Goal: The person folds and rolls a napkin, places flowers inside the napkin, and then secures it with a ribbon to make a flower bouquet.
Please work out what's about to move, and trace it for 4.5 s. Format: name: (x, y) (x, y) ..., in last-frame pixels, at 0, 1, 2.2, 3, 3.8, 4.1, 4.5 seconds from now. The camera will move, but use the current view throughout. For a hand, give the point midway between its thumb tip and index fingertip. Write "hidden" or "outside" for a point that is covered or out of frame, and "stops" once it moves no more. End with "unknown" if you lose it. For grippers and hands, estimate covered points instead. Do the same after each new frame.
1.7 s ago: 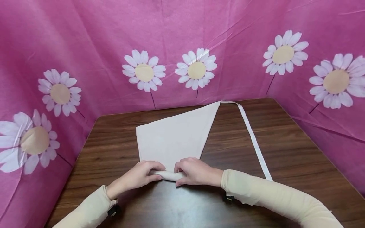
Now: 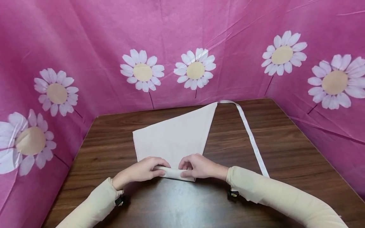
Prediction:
cream cloth napkin: (171, 143) (171, 143) (172, 142) (173, 142) (174, 141) (176, 142) (178, 143)
left hand: (171, 173) (162, 168) (172, 172) (166, 165) (175, 169) (179, 169) (183, 169)
right hand: (185, 176) (186, 170) (186, 175) (189, 169) (188, 171) (192, 173) (196, 172)

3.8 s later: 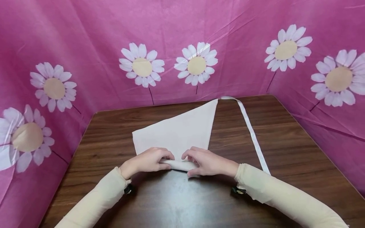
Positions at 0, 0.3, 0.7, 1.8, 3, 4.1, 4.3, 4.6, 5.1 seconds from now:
cream cloth napkin: (174, 138) (176, 139) (178, 141) (180, 140) (181, 140) (183, 142) stops
left hand: (175, 166) (179, 166) (184, 167) (178, 162) (176, 162) (181, 164) (181, 163) (178, 160) (175, 157)
right hand: (189, 168) (193, 170) (197, 169) (208, 161) (201, 161) (204, 161) (203, 164) (204, 163) (208, 159)

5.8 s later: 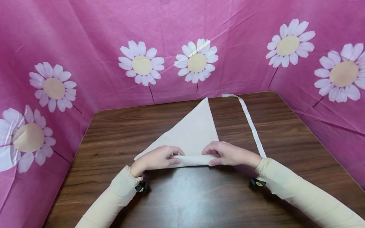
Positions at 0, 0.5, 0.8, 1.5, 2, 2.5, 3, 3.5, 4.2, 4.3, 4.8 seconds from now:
left hand: (185, 162) (179, 159) (170, 157) (186, 159) (182, 155) (188, 157) stops
right hand: (210, 161) (209, 161) (208, 162) (211, 159) (212, 151) (216, 146) (214, 153) (209, 158) (210, 150) (211, 149) (216, 144)

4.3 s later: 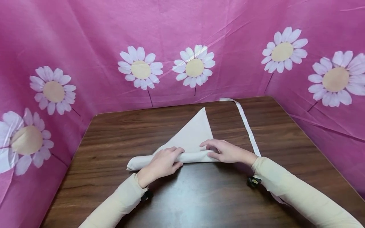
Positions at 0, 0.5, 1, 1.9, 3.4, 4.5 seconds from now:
left hand: (186, 160) (186, 159) (187, 155) (183, 151) (191, 156) (191, 154)
right hand: (208, 151) (213, 147) (207, 156) (211, 144) (212, 148) (210, 150)

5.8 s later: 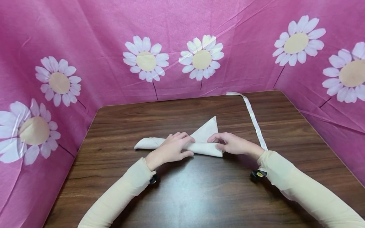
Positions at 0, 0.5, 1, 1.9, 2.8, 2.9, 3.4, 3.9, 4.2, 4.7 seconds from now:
cream cloth napkin: (185, 144) (184, 144) (182, 146) (180, 146) (181, 148) (181, 148) (178, 149) (176, 149) stops
left hand: (197, 149) (195, 148) (196, 148) (196, 147) (197, 152) (197, 151) (196, 153) (201, 156) (201, 154) (203, 153)
right hand: (216, 146) (215, 150) (214, 149) (215, 152) (215, 151) (214, 153) (213, 151) (212, 151) (211, 154) (212, 150)

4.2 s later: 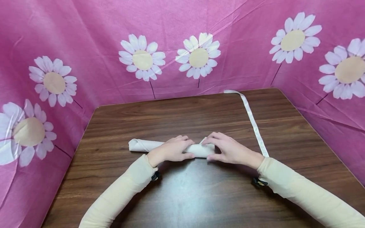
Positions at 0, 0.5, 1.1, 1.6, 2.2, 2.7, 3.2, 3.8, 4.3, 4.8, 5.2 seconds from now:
cream cloth napkin: (173, 148) (173, 146) (172, 147) (172, 144) (172, 144) (173, 143) (182, 141) (184, 141) (186, 140) (192, 137) (194, 136)
left hand: (199, 153) (200, 152) (200, 154) (200, 148) (197, 152) (197, 153) (198, 152) (165, 122) (170, 121) (185, 118) (193, 121)
right hand: (209, 153) (209, 149) (210, 148) (210, 146) (206, 151) (206, 153) (209, 159) (202, 146) (201, 144) (203, 139) (199, 138)

